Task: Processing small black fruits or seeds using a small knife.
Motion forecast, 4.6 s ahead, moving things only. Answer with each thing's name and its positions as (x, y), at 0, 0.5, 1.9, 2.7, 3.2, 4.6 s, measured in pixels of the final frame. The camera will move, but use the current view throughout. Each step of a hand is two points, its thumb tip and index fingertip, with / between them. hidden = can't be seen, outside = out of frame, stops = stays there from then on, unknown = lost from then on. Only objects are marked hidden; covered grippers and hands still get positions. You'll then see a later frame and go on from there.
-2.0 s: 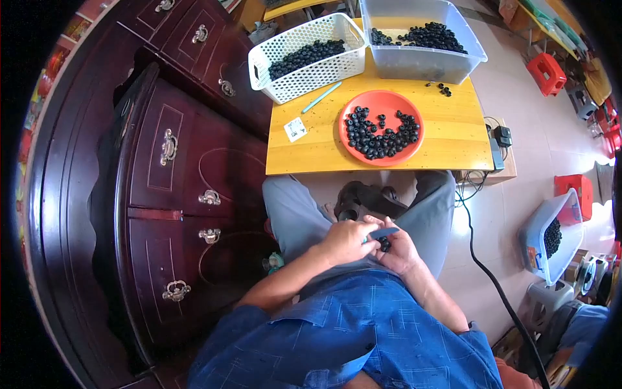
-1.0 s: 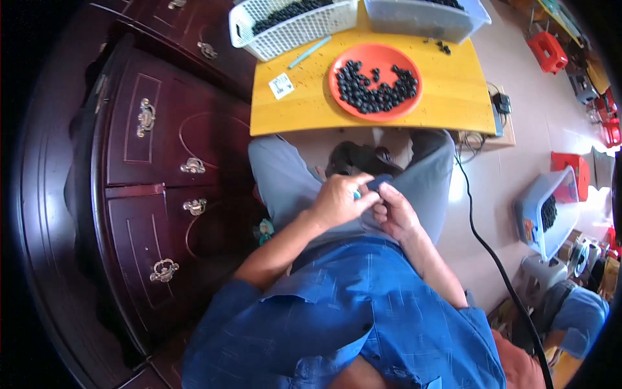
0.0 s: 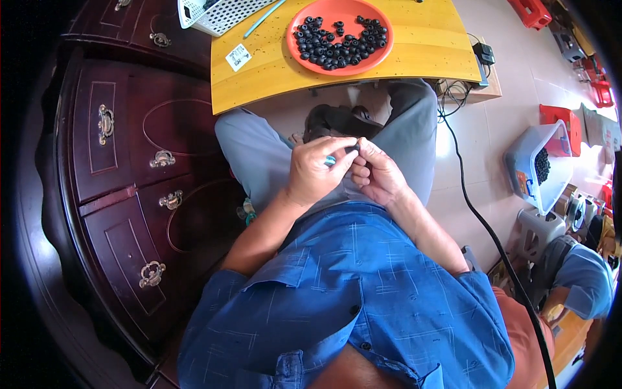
small knife with turquoise handle: (333, 159) (340, 148) (339, 154) (340, 154) (347, 151) (359, 166)
left hand: (353, 152)/(352, 145) (364, 160)/(346, 149) (364, 160)/(342, 151) (367, 160)/(344, 148) (361, 158)/(349, 149) (360, 172)/(362, 160)

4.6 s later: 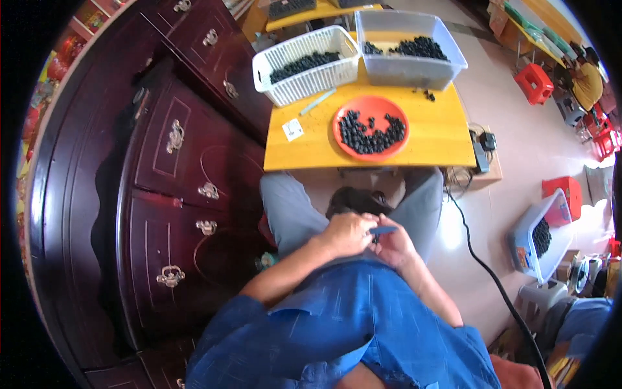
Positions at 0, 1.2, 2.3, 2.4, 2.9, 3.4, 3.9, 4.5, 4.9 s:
small knife with turquoise handle: (373, 231) (349, 236) (340, 197) (338, 198) (341, 205) (342, 208) (346, 213) (355, 202) (343, 201)
small black fruit: hidden hidden (358, 192) (356, 192) (359, 193) (366, 201) (364, 206) (366, 204) (368, 202)
left hand: (373, 236)/(376, 227) (363, 239)/(359, 228) (357, 196)/(358, 184) (355, 196)/(355, 184) (359, 198)/(357, 186) (364, 208)/(355, 198) (366, 210)/(364, 195) (371, 207)/(366, 192) (364, 202)/(364, 202)
right hand: (383, 213)/(368, 215) (368, 224)/(362, 232) (364, 186)/(361, 193) (362, 187)/(360, 195) (368, 188)/(366, 197) (375, 193)/(367, 199) (377, 196)/(364, 200) (375, 192)/(372, 202) (375, 196)/(373, 204)

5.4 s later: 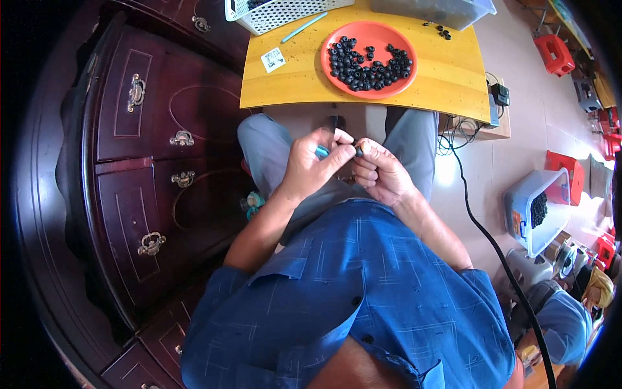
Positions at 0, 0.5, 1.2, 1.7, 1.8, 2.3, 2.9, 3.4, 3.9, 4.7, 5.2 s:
small knife with turquoise handle: (326, 146) (262, 41) (354, 167) (344, 154) (344, 152) (342, 158) (335, 158) (334, 166) (340, 166) (346, 167) (339, 161)
small black fruit: hidden hidden hidden hidden hidden hidden (354, 148) (355, 154) (354, 169) (356, 163) (358, 160)
left hand: (351, 150)/(348, 144) (296, 50)/(280, 46) (359, 173)/(355, 160) (362, 159)/(352, 149) (361, 157)/(351, 152) (360, 165)/(348, 156) (354, 156)/(350, 148) (357, 164)/(344, 156) (364, 179)/(339, 168) (364, 177)/(336, 169) (364, 166)/(354, 152)
right hand: (368, 146)/(361, 150) (362, 143)/(350, 151) (364, 138)/(341, 144) (364, 146)/(350, 151) (365, 144)/(350, 148) (365, 147)/(350, 154) (365, 144)/(359, 154) (366, 150)/(356, 159) (364, 162)/(348, 162) (358, 164)/(355, 168) (367, 152)/(357, 162)

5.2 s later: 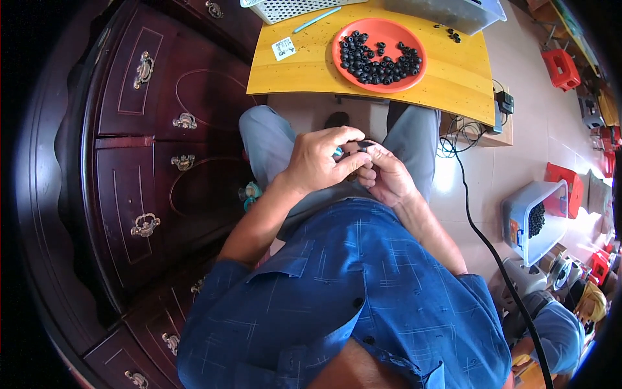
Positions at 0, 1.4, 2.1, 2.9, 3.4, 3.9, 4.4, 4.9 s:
small knife with turquoise handle: (343, 150) (361, 160) (350, 153) (343, 148) (340, 150) (347, 157) (345, 161) (348, 155)
small black fruit: hidden hidden hidden hidden (358, 147) (364, 144) (369, 141) (368, 138)
left hand: (368, 156)/(359, 142) (366, 166)/(365, 151) (361, 159)/(356, 145) (365, 149)/(355, 150) (363, 152)/(361, 140) (360, 152)/(364, 141) (363, 154)/(366, 143) (361, 147)/(367, 132)
right hand: (372, 143)/(361, 152) (375, 137)/(357, 141) (364, 148)/(354, 150) (371, 144)/(356, 141) (368, 146)/(358, 144) (370, 143)/(360, 143) (380, 140)/(369, 136) (379, 138)/(368, 133)

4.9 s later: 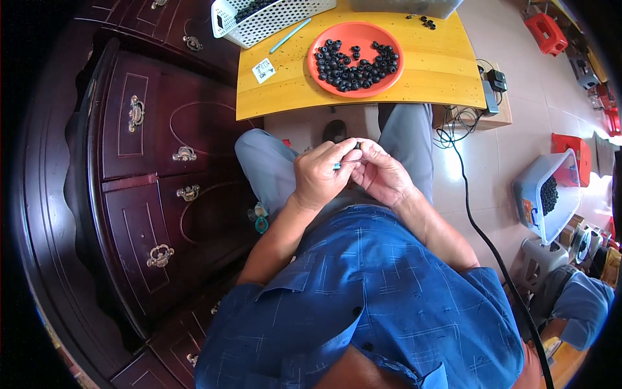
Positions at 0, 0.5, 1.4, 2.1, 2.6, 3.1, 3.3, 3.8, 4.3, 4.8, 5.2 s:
small knife with turquoise handle: (339, 165) (345, 161) (345, 154) (346, 153) (343, 154) (346, 152) (344, 146) (239, 23) (291, 111) (296, 113) (298, 108)
left hand: (352, 155)/(353, 139) (361, 147)/(358, 140) (371, 159)/(347, 155) (370, 160)/(346, 154) (366, 157)/(347, 152) (368, 154)/(348, 150) (364, 148)/(349, 146) (266, 4)/(266, 19) (309, 100)/(309, 104) (313, 100)/(312, 107) (314, 98)/(313, 104)
right hand: (368, 144)/(356, 140) (371, 140)/(363, 139) (370, 146)/(362, 146) (368, 145)/(365, 147) (368, 148)/(362, 151) (367, 145)/(368, 151) (367, 144)/(365, 148) (388, 96)/(387, 88) (374, 64)/(376, 41) (340, 85)/(357, 46) (346, 77)/(358, 41)

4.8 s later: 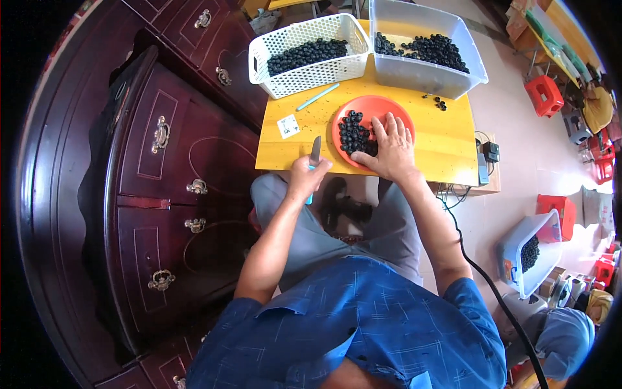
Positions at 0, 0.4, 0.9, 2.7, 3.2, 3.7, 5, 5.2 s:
small knife with turquoise handle: (312, 170) (314, 166) (315, 173) (302, 165) (302, 165) (305, 169) (343, 234) (345, 247)
left hand: (329, 162)/(328, 167) (330, 159)/(328, 163) (332, 163)/(329, 170) (317, 155)/(311, 158) (318, 154)/(312, 158) (322, 158)/(316, 161) (359, 238)/(359, 223) (359, 248)/(358, 232)
right hand: (357, 153)/(378, 118) (363, 145)/(379, 113) (369, 148)/(380, 125) (350, 125)/(359, 115) (354, 119)/(365, 115) (359, 126)/(366, 118) (363, 198)/(355, 203) (354, 204)/(345, 209)

